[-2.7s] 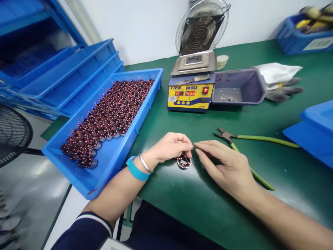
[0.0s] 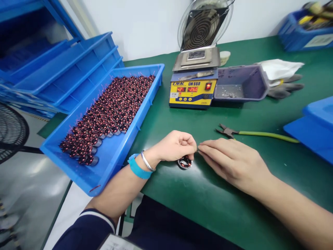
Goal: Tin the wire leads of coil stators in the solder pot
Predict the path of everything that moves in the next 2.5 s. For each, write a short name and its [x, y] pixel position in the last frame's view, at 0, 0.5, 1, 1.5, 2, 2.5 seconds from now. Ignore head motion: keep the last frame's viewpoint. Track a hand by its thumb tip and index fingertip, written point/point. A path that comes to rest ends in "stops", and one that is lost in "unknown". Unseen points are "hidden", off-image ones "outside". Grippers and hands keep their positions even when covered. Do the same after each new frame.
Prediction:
copper-wound coil stator: [184, 162] [191, 154] [192, 156] [191, 162] [206, 147] hidden
left hand: [194, 151]/[194, 152] [198, 139]/[193, 141] [198, 143]/[188, 140] [194, 124]/[183, 131] [170, 107]/[167, 119] [201, 158]/[196, 144]
right hand: [202, 153]/[197, 152] [192, 154]/[195, 148] [189, 160]/[186, 152] [190, 165]/[187, 159] [199, 154]/[200, 144] [202, 17]/[210, 18]

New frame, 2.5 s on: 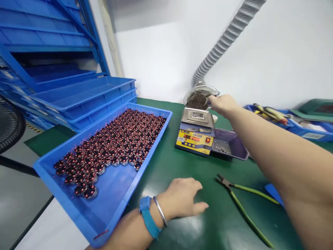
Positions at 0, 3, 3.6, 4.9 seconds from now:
left hand: [208, 208]/[201, 191] [202, 197]/[192, 183] [203, 196]/[194, 183] [97, 197]/[89, 160]

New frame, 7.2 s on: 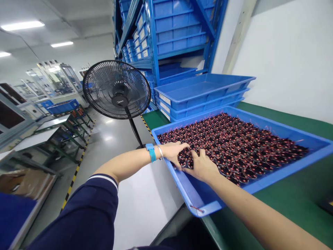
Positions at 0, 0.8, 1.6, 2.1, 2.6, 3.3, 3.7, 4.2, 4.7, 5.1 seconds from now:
bunch of coil stators: [186, 158] [190, 161] [224, 151] outside outside stops
left hand: [179, 172]/[189, 146] [180, 174]/[187, 152] [213, 169]/[219, 141] outside [191, 181]/[192, 154] [203, 171]/[204, 154] [205, 172]/[202, 146] [209, 175]/[208, 148] [211, 175]/[208, 150] [209, 176]/[208, 153]
right hand: [183, 166]/[191, 151] [185, 169]/[189, 155] [217, 159]/[222, 139] outside [311, 226]/[302, 197] [220, 183]/[224, 158] [218, 187]/[222, 157] [208, 181]/[217, 158] [210, 182]/[214, 153] [211, 181]/[215, 154]

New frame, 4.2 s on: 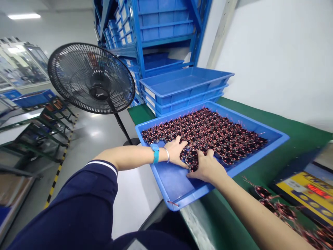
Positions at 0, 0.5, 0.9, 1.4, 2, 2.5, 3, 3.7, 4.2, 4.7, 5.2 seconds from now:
bunch of coil stators: [191, 158] [191, 156] [191, 158] [191, 156] [191, 153] [190, 149] [256, 184] outside outside outside hidden
left hand: [188, 168]/[188, 142] [189, 167]/[189, 144] [187, 169]/[188, 146] [181, 170]/[188, 144] [186, 166]/[188, 146] [188, 160]/[187, 142] [243, 199]/[243, 166] outside/[271, 233] outside/[269, 234] [188, 185]/[187, 155] [153, 151]/[152, 128]
right hand: [186, 173]/[196, 151] [188, 174]/[193, 146] [189, 172]/[194, 147] [188, 174]/[193, 146] [187, 167]/[194, 146] [187, 158]/[194, 141] [241, 193]/[259, 165] outside/[276, 233] outside [253, 239]/[272, 216] [192, 172]/[189, 158]

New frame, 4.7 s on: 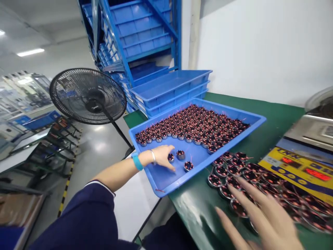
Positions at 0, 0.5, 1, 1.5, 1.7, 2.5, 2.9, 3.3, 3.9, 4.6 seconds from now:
left hand: [177, 175]/[176, 149] [146, 151]/[145, 131] [149, 152]/[149, 128] [161, 161]/[163, 137] [158, 155]/[160, 130] [153, 157]/[159, 137] [156, 155]/[159, 140] [159, 162]/[162, 137] [164, 165]/[166, 143] [167, 162]/[168, 144]
right hand: [227, 210]/[231, 183] [181, 165]/[179, 152] [164, 162]/[170, 140] [168, 159]/[175, 139] [168, 160]/[174, 135] [168, 157]/[170, 139] [168, 158]/[170, 141] [168, 160]/[170, 142] [169, 165]/[171, 144] [169, 159]/[173, 143]

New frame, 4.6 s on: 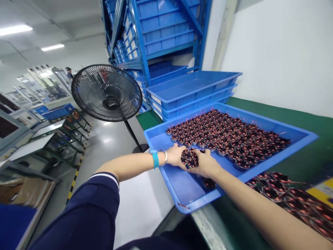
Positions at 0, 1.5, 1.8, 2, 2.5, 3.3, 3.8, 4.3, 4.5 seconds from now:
bunch of coil stators: [189, 158] outside outside outside hidden hidden hidden hidden hidden
bunch of coil stators: hidden hidden hidden hidden [187, 139] [187, 147] [186, 148] [186, 149] [187, 152]
left hand: [185, 171]/[186, 151] outside [203, 163]/[197, 138] [184, 148]/[179, 127] [184, 149]/[182, 126] [186, 161]/[186, 136] [184, 162]/[187, 139] [184, 163]/[187, 143] [185, 167]/[189, 146]

